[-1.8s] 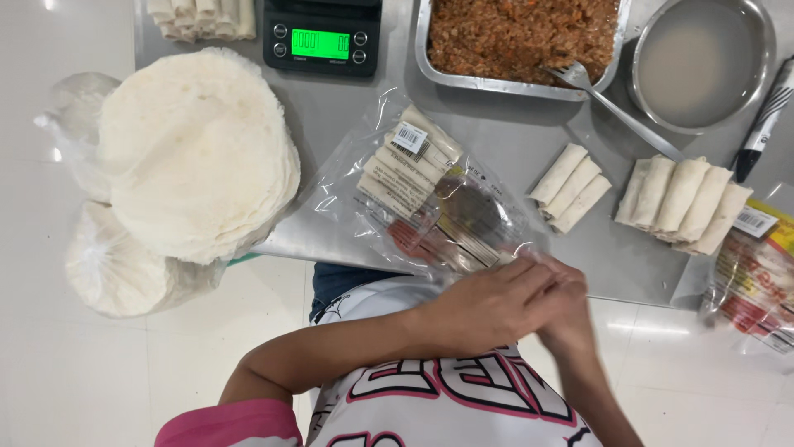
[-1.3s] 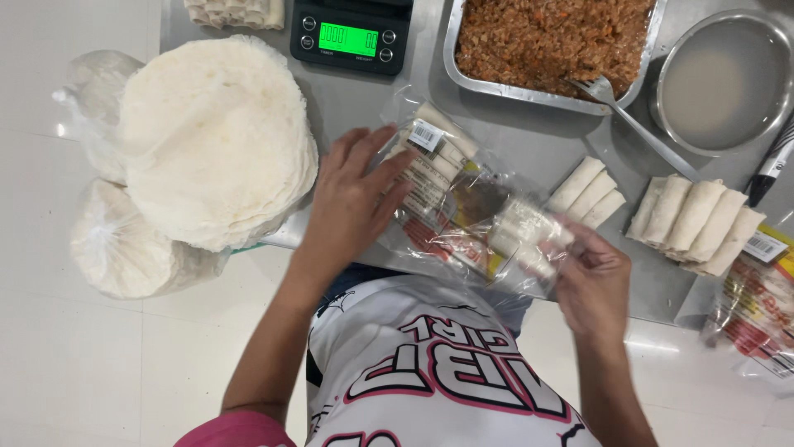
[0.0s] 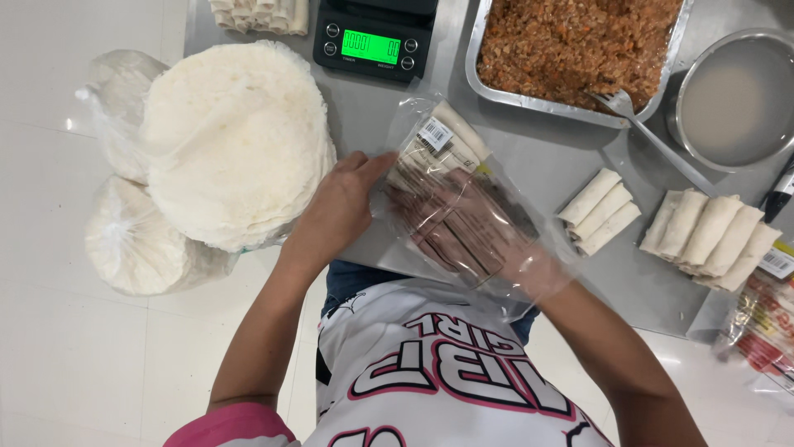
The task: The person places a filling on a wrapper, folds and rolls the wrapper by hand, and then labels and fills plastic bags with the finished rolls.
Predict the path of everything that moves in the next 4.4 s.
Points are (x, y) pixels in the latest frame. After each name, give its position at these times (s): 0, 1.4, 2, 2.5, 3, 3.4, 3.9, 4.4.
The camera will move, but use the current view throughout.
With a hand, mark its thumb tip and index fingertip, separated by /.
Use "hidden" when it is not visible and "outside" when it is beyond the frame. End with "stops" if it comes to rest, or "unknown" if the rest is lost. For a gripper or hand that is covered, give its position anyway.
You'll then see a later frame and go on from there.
clear printed plastic bag with barcode label: (469, 199) (457, 206) (453, 201) (458, 203) (461, 199) (469, 198) stops
small bunch of spring rolls: (419, 189) (404, 214) (396, 205) (399, 202) (395, 195) stops
bunch of white spring rolls: (599, 212) (599, 212) (599, 212) (599, 212) (599, 212) (623, 241) (658, 258) (676, 290)
left hand: (362, 191)/(396, 156) (390, 166)/(401, 151) (379, 148)/(382, 132) (396, 166)/(402, 149) (505, 207)/(529, 173) (603, 238)/(628, 200) (655, 291)/(683, 246) (649, 278)/(675, 241)
right hand: (429, 237)/(414, 217) (431, 256)/(404, 231) (417, 257)/(402, 234) (444, 278)/(425, 257) (623, 259)/(620, 246) (643, 265)/(680, 238) (669, 263)/(690, 236) (699, 276)/(704, 254)

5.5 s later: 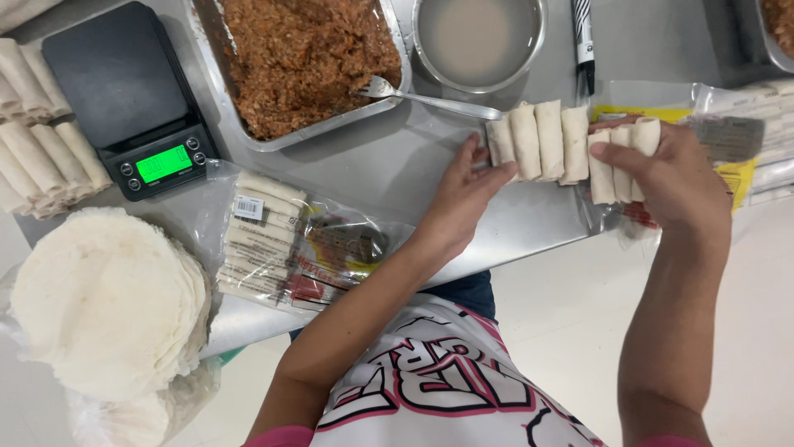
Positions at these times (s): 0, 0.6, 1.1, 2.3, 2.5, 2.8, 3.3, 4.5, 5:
bunch of white spring rolls: (623, 161) (602, 149) (486, 157) (520, 215) (513, 215) (557, 221) (541, 218) (521, 217) (457, 239)
stack of white spring rolls: (538, 143) (521, 149) (493, 208) (472, 174) stops
left hand: (512, 164)/(485, 130) (508, 198)/(501, 167) (519, 263)/(515, 241) (477, 217)/(473, 181) (472, 219)/(470, 183) (473, 217)/(489, 187) (474, 200)/(472, 162) (489, 216)/(484, 172) (415, 214)/(421, 186)
right hand: (593, 150)/(595, 140) (571, 146)/(570, 128) (476, 175)/(467, 169) (520, 200)/(529, 167) (509, 202)/(514, 169) (520, 211)/(540, 200) (522, 207)/(529, 178) (516, 214)/(546, 194) (452, 233)/(476, 207)

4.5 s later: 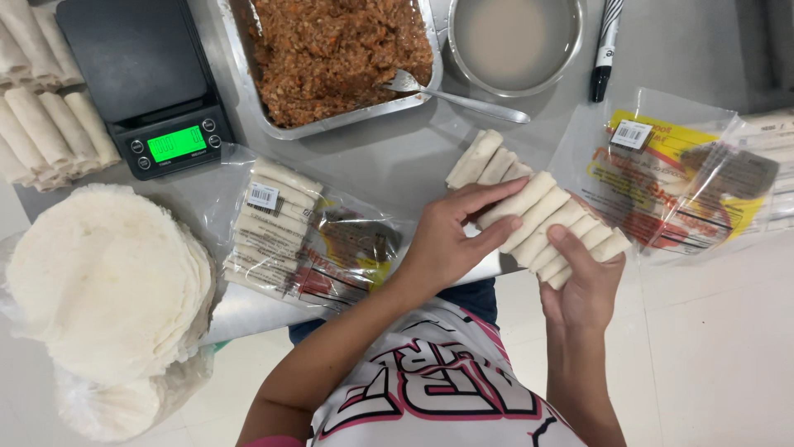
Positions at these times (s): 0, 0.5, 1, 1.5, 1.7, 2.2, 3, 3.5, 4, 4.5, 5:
clear printed plastic bag with barcode label: (313, 238) (313, 238) (313, 238) (304, 240) (308, 240) (321, 238) (317, 241) (348, 231) (318, 231) (300, 236) (295, 252)
bunch of white spring rolls: (556, 226) (487, 247) (454, 291) (422, 297) (397, 287) (325, 252) (290, 252) (287, 229) (264, 228) (264, 228) hidden
single white spring roll: hidden hidden hidden hidden hidden (504, 212) (504, 212) (504, 212) (504, 212) (503, 261) (336, 293)
left hand: (521, 222)/(521, 177) (449, 215)/(455, 187) (471, 307)/(457, 247) (390, 310)/(385, 320) (393, 311)/(393, 315) (393, 309)/(399, 317) (384, 303)/(395, 289) (367, 288)/(356, 253) (365, 251)/(366, 196) (382, 289)/(378, 284) (388, 313)/(394, 294)
right hand: (547, 222)/(579, 204) (484, 237)/(510, 212) (492, 313)/(517, 252) (453, 313)/(441, 261) (420, 305)/(429, 251) (361, 255)/(364, 211) (323, 262)/(324, 206) (336, 241)/(332, 199) (521, 206)/(539, 183) (509, 272)/(506, 222) (385, 299)/(376, 282)

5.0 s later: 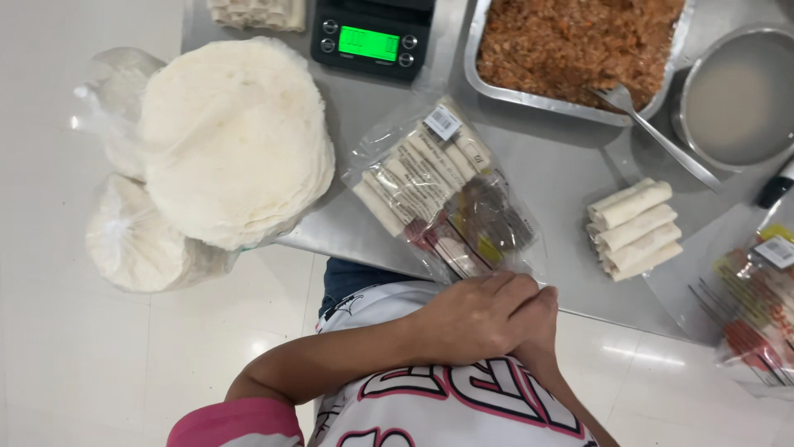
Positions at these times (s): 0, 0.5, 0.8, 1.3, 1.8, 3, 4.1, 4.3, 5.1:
clear printed plastic bag with barcode label: (444, 201) (452, 202) (454, 199) (453, 193) (442, 200) (448, 199) (432, 183) (451, 183) (551, 191)
stack of white spring rolls: (634, 228) (634, 228) (634, 228) (634, 228) (634, 228) (634, 228) (634, 228) (634, 228) (679, 234)
single white spring roll: (457, 257) (383, 206) (387, 200) (381, 203) (381, 203) (381, 203) hidden hidden hidden
left hand: (534, 302)/(554, 288) (345, 184)/(366, 163) (359, 173)/(377, 165) (486, 259)/(482, 232) (511, 297)/(515, 288) (523, 289)/(520, 288) (457, 251)/(470, 238) (400, 154)/(386, 113) (659, 219)/(681, 189)
right hand: (500, 285)/(504, 266) (473, 256)/(466, 232) (458, 258)/(449, 229) (466, 267)/(458, 246) (459, 259)/(450, 236) (468, 240)/(459, 217) (411, 254)/(393, 217) (419, 259)/(402, 218) (693, 267)/(747, 253)

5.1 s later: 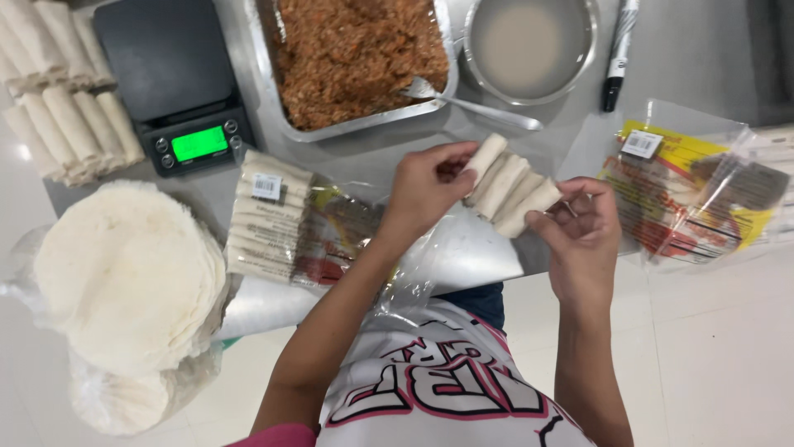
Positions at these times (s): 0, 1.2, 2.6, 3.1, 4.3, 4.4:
stack of white spring rolls: (511, 186) (526, 210) (528, 212) (550, 224) (497, 234) (485, 231)
left hand: (484, 184)/(486, 151) (509, 221)/(508, 184) (477, 199)/(474, 162) (495, 211)/(503, 183) (470, 216)/(464, 179) (474, 225)/(461, 179)
right hand: (528, 212)/(560, 180) (524, 204)/(530, 179) (507, 202)/(528, 187) (531, 218)/(555, 195) (505, 242)/(518, 215) (505, 253)/(529, 203)

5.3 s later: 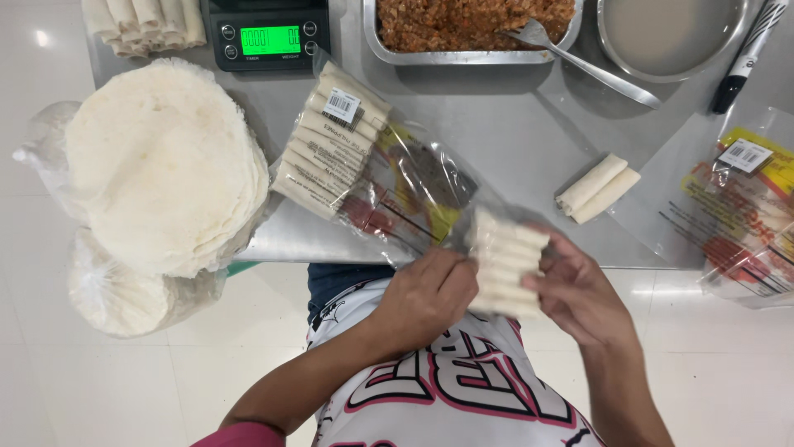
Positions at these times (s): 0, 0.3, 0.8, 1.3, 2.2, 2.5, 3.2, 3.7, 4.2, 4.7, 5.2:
clear printed plastic bag with barcode label: (382, 171) (386, 172) (374, 164) (392, 171) (388, 157) (388, 157) (365, 160) (376, 166) (384, 162) (378, 164) (380, 169)
stack of white spring rolls: (509, 264) (456, 218) (393, 166) (399, 171) (403, 160) stops
few white spring rolls: (598, 189) (598, 189) (598, 189) (598, 189) (628, 177) (629, 244) (459, 254) (385, 233) (376, 205) (356, 216) (356, 216)
left hand: (475, 267)/(467, 271) (492, 260)/(483, 262) (452, 247)/(454, 203) (399, 220)/(396, 152) (591, 206)/(620, 153) (570, 256)/(636, 233) (440, 277)/(440, 275) (438, 284)/(441, 281) (448, 278)/(446, 276) (260, 96)/(229, 75) unknown
right hand: (530, 281)/(537, 226) (470, 259)/(492, 206) (424, 189)/(425, 137) (448, 212)/(446, 181) (648, 198)/(660, 177) (628, 256)/(626, 209) (486, 272)/(482, 239) (432, 251)/(421, 237) (442, 199)/(443, 208) (426, 288)/(413, 253) (527, 283)/(507, 256)

